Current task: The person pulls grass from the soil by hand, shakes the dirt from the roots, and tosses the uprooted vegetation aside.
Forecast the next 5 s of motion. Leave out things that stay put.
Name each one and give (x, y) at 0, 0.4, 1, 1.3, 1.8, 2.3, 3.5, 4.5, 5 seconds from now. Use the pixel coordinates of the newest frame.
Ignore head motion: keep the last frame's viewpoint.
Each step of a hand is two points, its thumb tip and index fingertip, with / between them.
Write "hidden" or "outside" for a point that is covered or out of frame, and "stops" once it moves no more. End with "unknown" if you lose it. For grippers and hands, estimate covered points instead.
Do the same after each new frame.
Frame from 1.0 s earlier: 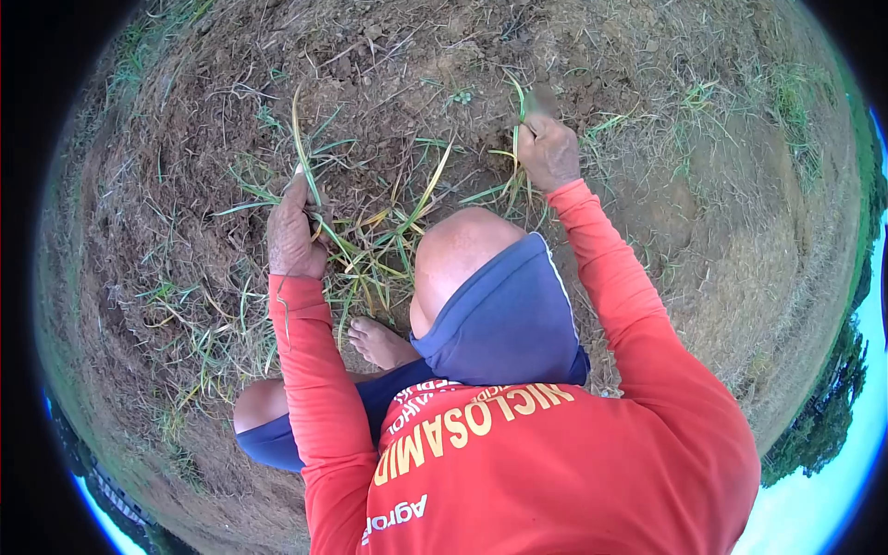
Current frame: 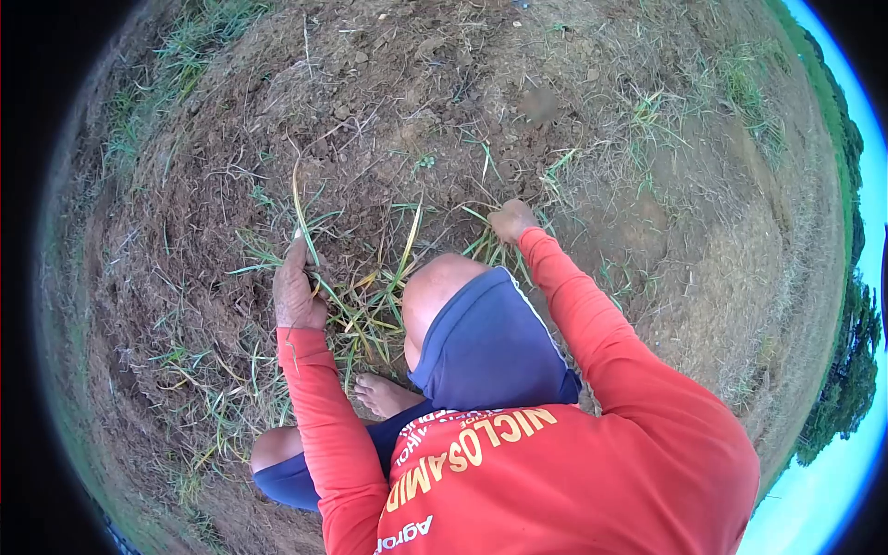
grass bunch with long yellowish blade: (301, 250) (298, 250) (305, 247) (316, 252) (356, 209) (336, 221) (326, 211) (309, 214) (285, 190)
green grass tuft: (502, 230) (499, 228) (537, 171) (553, 119) (476, 157) (541, 195) (541, 195) (541, 195) hidden
left hand: (297, 234)/(310, 248) (292, 236)/(306, 248) (304, 232)/(317, 245) (326, 226)/(341, 234) (378, 177)/(388, 186) (337, 181)/(347, 198) (338, 182)/(345, 199) (322, 183)/(331, 197) (273, 162)/(301, 146)
right hand: (491, 228)/(505, 224) (492, 214)/(503, 216) (514, 163)/(522, 171) (533, 74)/(521, 77) (444, 113)/(449, 127) (535, 51)/(540, 48) (531, 2)/(533, 5) outside (314, 183)/(299, 156)

